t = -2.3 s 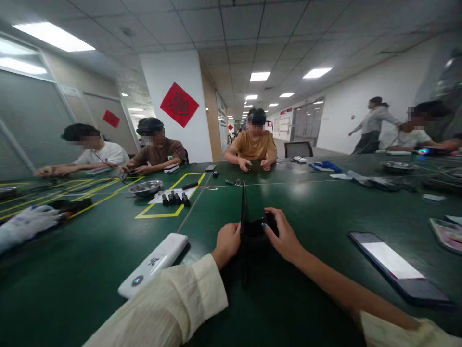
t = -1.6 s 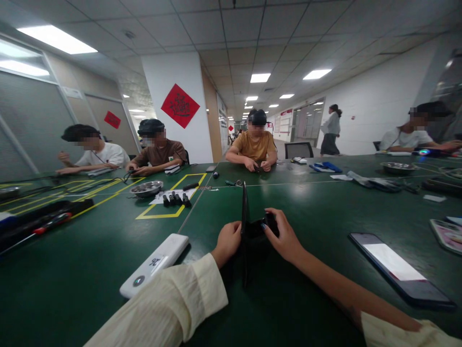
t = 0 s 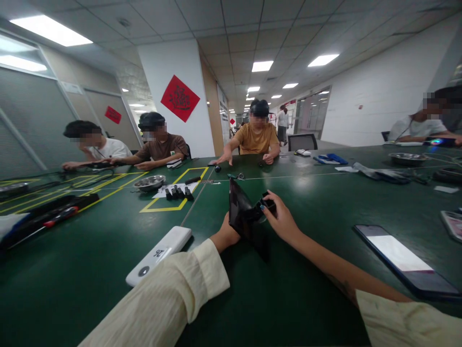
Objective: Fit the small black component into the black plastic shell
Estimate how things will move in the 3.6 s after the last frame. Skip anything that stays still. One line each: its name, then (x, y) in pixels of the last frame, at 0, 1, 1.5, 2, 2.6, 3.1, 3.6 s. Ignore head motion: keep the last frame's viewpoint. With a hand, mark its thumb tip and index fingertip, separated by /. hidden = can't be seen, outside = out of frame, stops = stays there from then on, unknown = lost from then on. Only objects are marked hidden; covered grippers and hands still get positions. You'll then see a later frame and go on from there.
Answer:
glossy black plastic shell: (244, 219) (240, 229) (236, 240) (237, 234) (240, 227) (242, 226) (270, 211)
small black component: (262, 209) (259, 211) (244, 211) (242, 208) (242, 208) (242, 208) (271, 197)
left hand: (248, 221)/(251, 218) (225, 216)/(227, 211) (211, 192)/(213, 194) (216, 191)/(219, 193) (199, 183)/(200, 184) (217, 194)/(220, 195) (227, 206)/(230, 208)
right hand: (264, 208)/(263, 200) (260, 213)/(255, 203) (245, 222)/(238, 209) (223, 272)/(221, 241) (226, 260)/(214, 246) (222, 257)/(211, 246) (248, 227)/(247, 221)

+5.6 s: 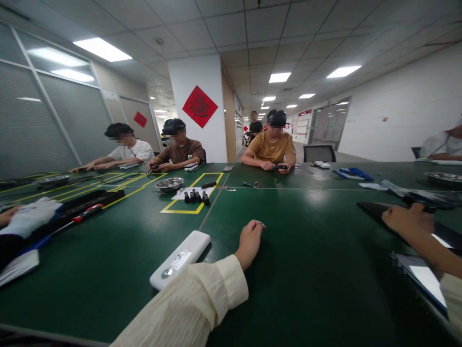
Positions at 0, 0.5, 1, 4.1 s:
glossy black plastic shell: hidden hidden (412, 222) (280, 224)
small black component: hidden hidden (364, 185) (225, 245)
left hand: (260, 225)/(264, 229) (258, 222)/(262, 226) (280, 240)/(283, 241) (291, 258)/(292, 266)

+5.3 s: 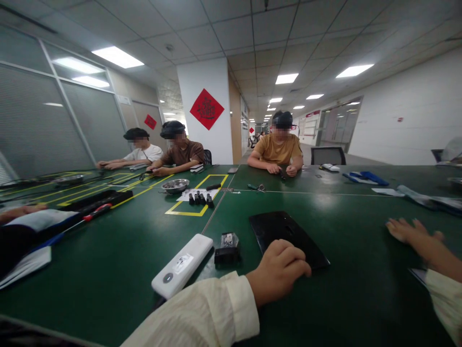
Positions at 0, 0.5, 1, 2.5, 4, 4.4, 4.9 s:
glossy black plastic shell: (287, 237) (287, 237) (287, 237) (287, 237) (292, 245) (285, 248) (285, 249)
small black component: (227, 251) (227, 251) (227, 251) (287, 218) (288, 221) (285, 214) (289, 216)
left hand: (300, 269)/(309, 272) (298, 268)/(308, 272) (307, 280)/(315, 281) (317, 312)/(328, 321) (260, 220)/(268, 222) (255, 216)/(262, 221) (252, 217)/(257, 224)

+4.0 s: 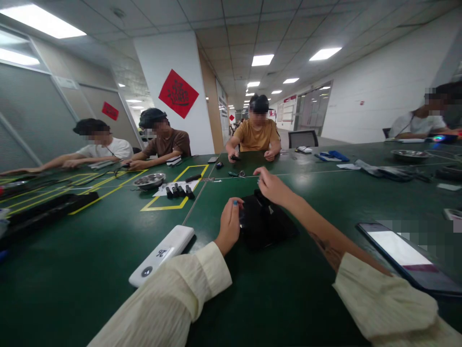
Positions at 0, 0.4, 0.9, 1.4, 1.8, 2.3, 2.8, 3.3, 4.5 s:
glossy black plastic shell: (266, 222) (261, 226) (261, 227) (265, 216) (257, 208) (262, 214) (258, 214) (259, 213) (256, 216)
small black component: (263, 201) (260, 196) (264, 197) (268, 198) (274, 203) hidden hidden hidden hidden
left hand: (236, 204)/(244, 205) (232, 201)/(239, 206) (229, 202)/(235, 209) (217, 200)/(222, 203) (233, 204)/(236, 205) (244, 213)/(246, 213) (245, 214)/(246, 214) (245, 213)/(246, 214) (246, 210)/(245, 220)
right hand: (261, 181)/(254, 175) (237, 203)/(228, 197) (241, 201)/(234, 186) (265, 191)/(260, 188) (271, 197)/(266, 195) (272, 206)/(261, 205) (271, 207)/(264, 200) stops

